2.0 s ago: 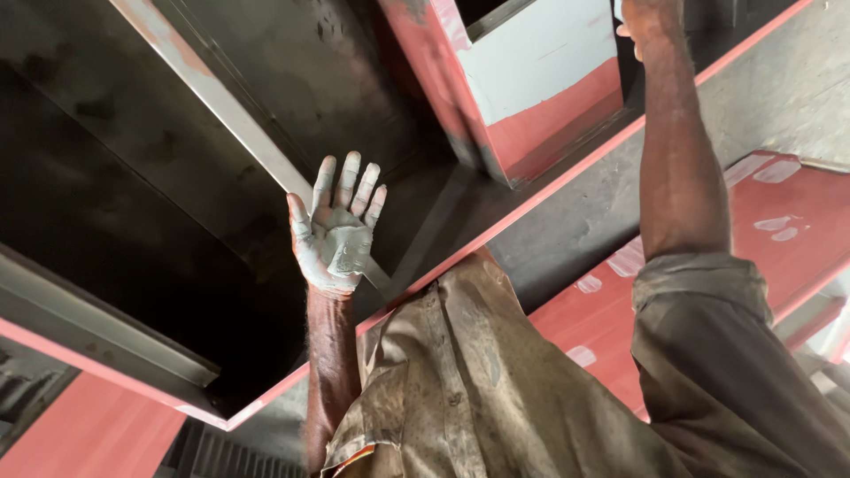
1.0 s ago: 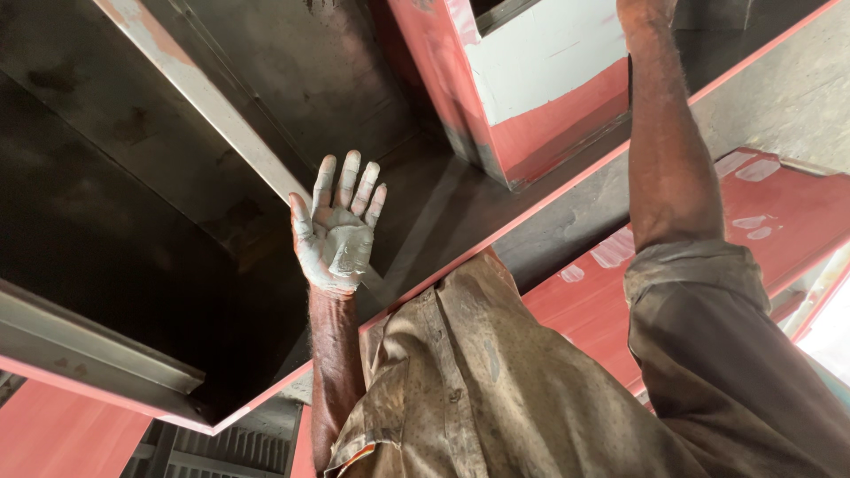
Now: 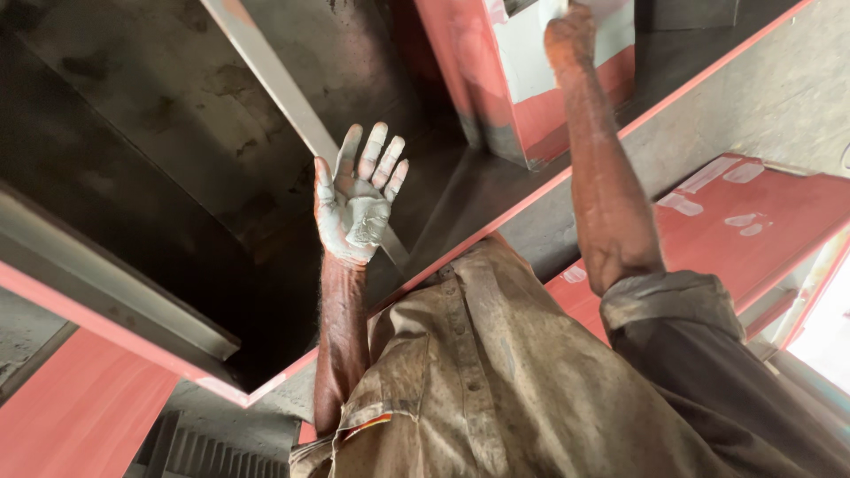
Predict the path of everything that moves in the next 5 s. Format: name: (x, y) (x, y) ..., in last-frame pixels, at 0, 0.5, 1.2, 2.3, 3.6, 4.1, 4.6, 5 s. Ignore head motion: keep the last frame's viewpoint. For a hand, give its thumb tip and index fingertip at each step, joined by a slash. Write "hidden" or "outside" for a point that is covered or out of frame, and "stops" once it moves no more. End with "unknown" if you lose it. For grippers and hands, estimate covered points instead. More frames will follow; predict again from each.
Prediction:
flat rectangular putty scraper: (563, 7) (472, 91) (449, 228) (522, 204) (611, 100) (603, 103) (586, 113) (539, 133)
lump of grey putty: (367, 220) (355, 209) (320, 243) (315, 220) (375, 269) (375, 274) (381, 273) (350, 302)
left hand: (315, 161)/(359, 126) (305, 155)/(339, 133) (204, 225)/(236, 161) (280, 169)/(304, 100) (368, 209)/(381, 178) (367, 210)/(380, 182) (366, 219)/(385, 186) (333, 251)/(354, 211)
right hand: (556, 25)/(550, 18) (467, 120)/(457, 99) (439, 251)/(427, 224) (539, 221)/(529, 197) (608, 110)/(639, 77) (607, 111)/(625, 88) (580, 130)/(585, 115) (538, 142)/(548, 121)

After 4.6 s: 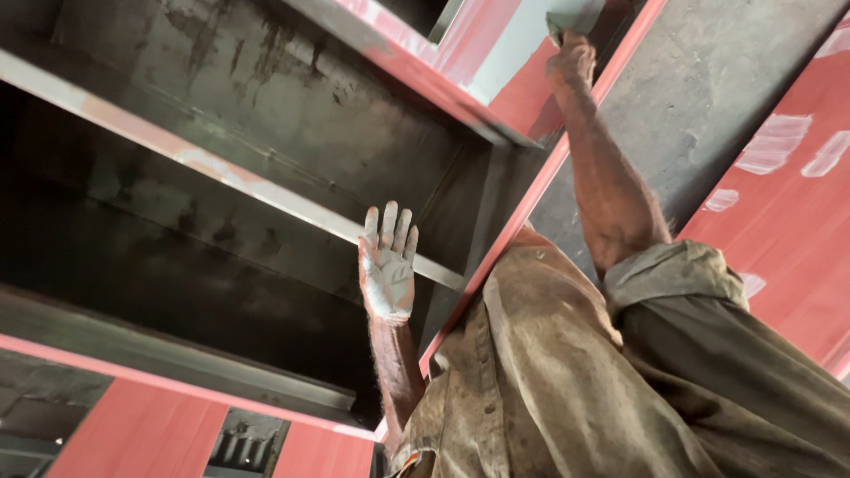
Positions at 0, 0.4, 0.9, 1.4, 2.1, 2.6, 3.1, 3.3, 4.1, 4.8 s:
flat rectangular putty scraper: (558, 28) (513, 80) (492, 87) (417, 231) outside hidden hidden hidden (535, 6) (467, 155)
lump of grey putty: (396, 279) (386, 311) (392, 318) (395, 208) (398, 249) (411, 263) (409, 266) (408, 266) (406, 267) (418, 208)
left hand: (356, 243)/(375, 208) (345, 277)/(362, 238) (350, 287)/(366, 244) (338, 190)/(366, 155) (327, 229)/(346, 179) (349, 244)/(368, 199) (347, 247)/(365, 204) (346, 248)/(365, 205) (346, 244)/(365, 199) (347, 191)/(370, 160)
right hand: (560, 48)/(559, 30) (518, 88)/(515, 63) (491, 122)/(506, 78) (432, 220)/(418, 198) outside outside outside outside (539, 19)/outside (469, 182)/(454, 164)

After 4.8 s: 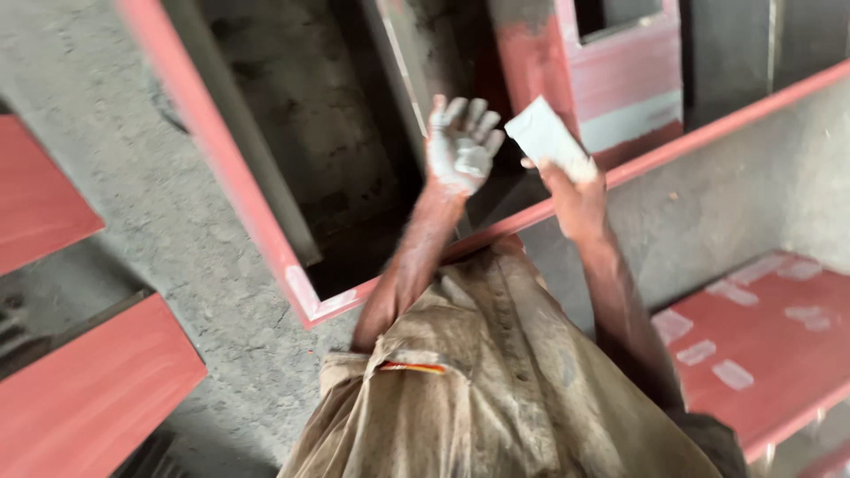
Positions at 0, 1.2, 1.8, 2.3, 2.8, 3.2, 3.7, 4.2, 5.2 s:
flat rectangular putty scraper: (549, 138) (590, 155) (713, 131) (681, 149) (677, 148) (674, 147) (562, 163) (512, 192) (714, 134)
lump of grey putty: (470, 161) (442, 149) (433, 184) (450, 201) (449, 202) (446, 203) (451, 198) (482, 171) (440, 170)
left hand: (435, 100)/(462, 98) (358, 99)/(415, 43) (381, 128)/(424, 101) (401, 148)/(435, 127) (401, 149)/(432, 129) (397, 151)/(431, 130) (410, 141)/(449, 118) (433, 121)/(468, 110) (379, 116)/(430, 82)
right hand: (534, 160)/(530, 141) (597, 170)/(598, 147) (718, 136)/(737, 126) (681, 155)/(694, 146) (660, 163)/(671, 157) (648, 174)/(659, 166) (584, 170)/(585, 167) (523, 193)/(522, 163) (691, 136)/(699, 121)

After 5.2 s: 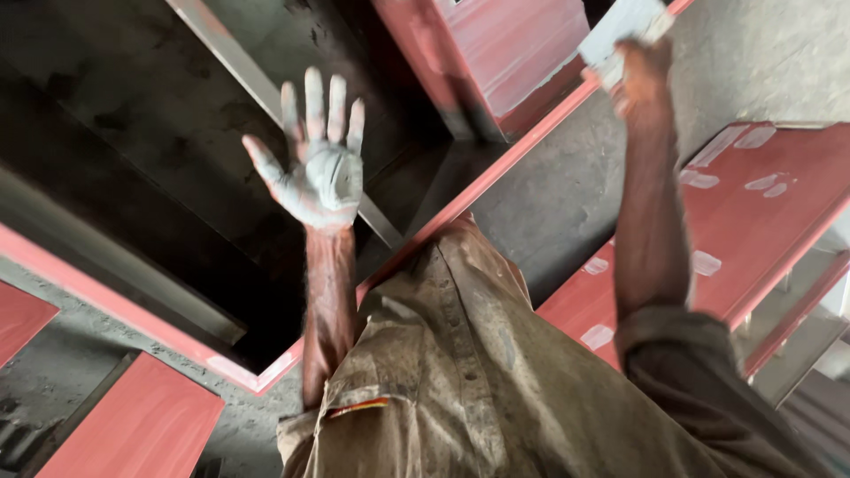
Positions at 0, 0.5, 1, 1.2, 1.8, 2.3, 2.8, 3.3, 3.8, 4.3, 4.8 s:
flat rectangular putty scraper: (623, 37) (609, 50) (602, 57) (600, 55) (549, 71) (446, 104) (416, 164) (417, 128) (494, 178) (488, 224) (534, 126)
lump of grey putty: (336, 177) (341, 203) (342, 208) (343, 210) (344, 203) (348, 197) (314, 185) (389, 191) (465, 189) (428, 212) (460, 247)
left hand: (246, 143)/(288, 86) (263, 174)/(300, 126) (265, 174)/(302, 131) (266, 176)/(303, 133) (271, 167)/(308, 120) (273, 165)/(305, 123) (201, 176)/(228, 88) (286, 147)/(372, 82) (427, 187)/(401, 115) (380, 251)/(369, 172) (393, 307)/(370, 234)
right hand: (600, 47)/(607, 26) (602, 36)/(607, 28) (589, 40)/(595, 30) (582, 47)/(589, 36) (549, 71)/(556, 57) (460, 133)/(453, 108) (424, 197)/(401, 163) (442, 143)/(429, 129) (503, 174)/(472, 165) (503, 221)/(494, 215) (565, 113)/(545, 113)

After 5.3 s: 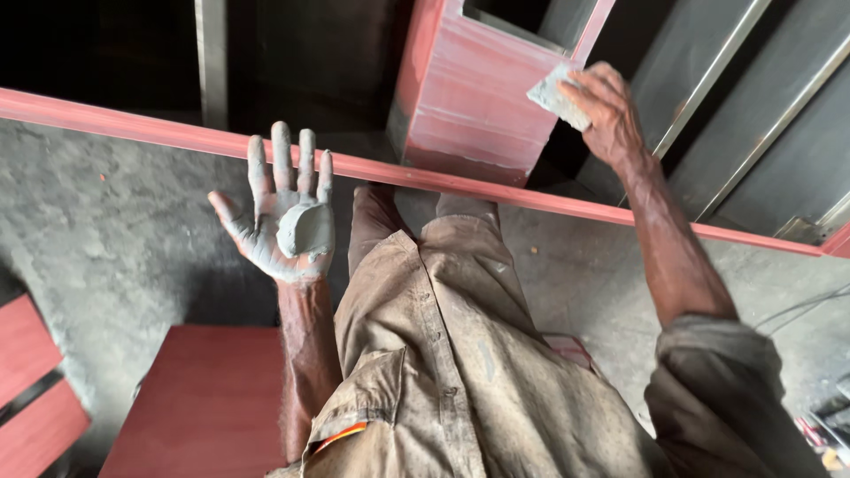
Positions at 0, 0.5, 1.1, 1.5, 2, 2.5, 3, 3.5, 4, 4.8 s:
flat rectangular putty scraper: (562, 97) (552, 79) outside (458, 174) (455, 252) (668, 162) (605, 86) (591, 67) stops
lump of grey putty: (305, 230) (339, 233) (351, 248) (375, 212) (421, 204) (396, 223) (409, 189) (405, 178) (401, 167) (401, 168)
left hand: (210, 200)/(256, 137) (248, 211)/(287, 149) (261, 235)/(286, 172) (279, 188)/(316, 112) (380, 160)/(375, 106) (346, 191)/(363, 135) (343, 170)/(365, 116) unknown
right hand: (585, 123)/(565, 98) (568, 76)/(542, 59) (520, 23)/(503, 1) (480, 177)/(466, 148) (482, 253)/(459, 238) (651, 177)/(659, 133) (622, 98)/(611, 75) (618, 65)/(591, 49) (610, 64)/(583, 46) (610, 60)/(584, 40)

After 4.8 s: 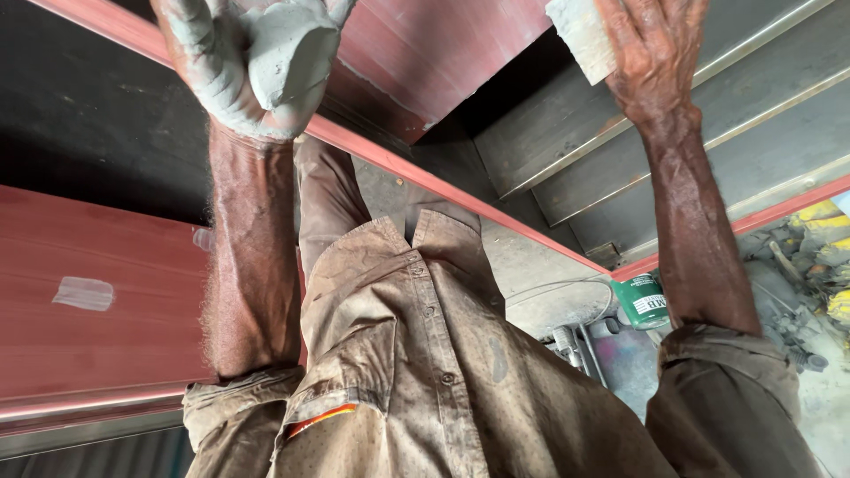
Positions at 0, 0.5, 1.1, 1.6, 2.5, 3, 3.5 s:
flat rectangular putty scraper: (586, 33) (592, 37) (582, 37) (574, 35) (595, 47) outside outside
right hand: (610, 38)/outside (622, 32)/outside (598, 48)/(601, 0) (590, 47)/(590, 7) (629, 50)/(612, 23) outside (655, 6)/outside

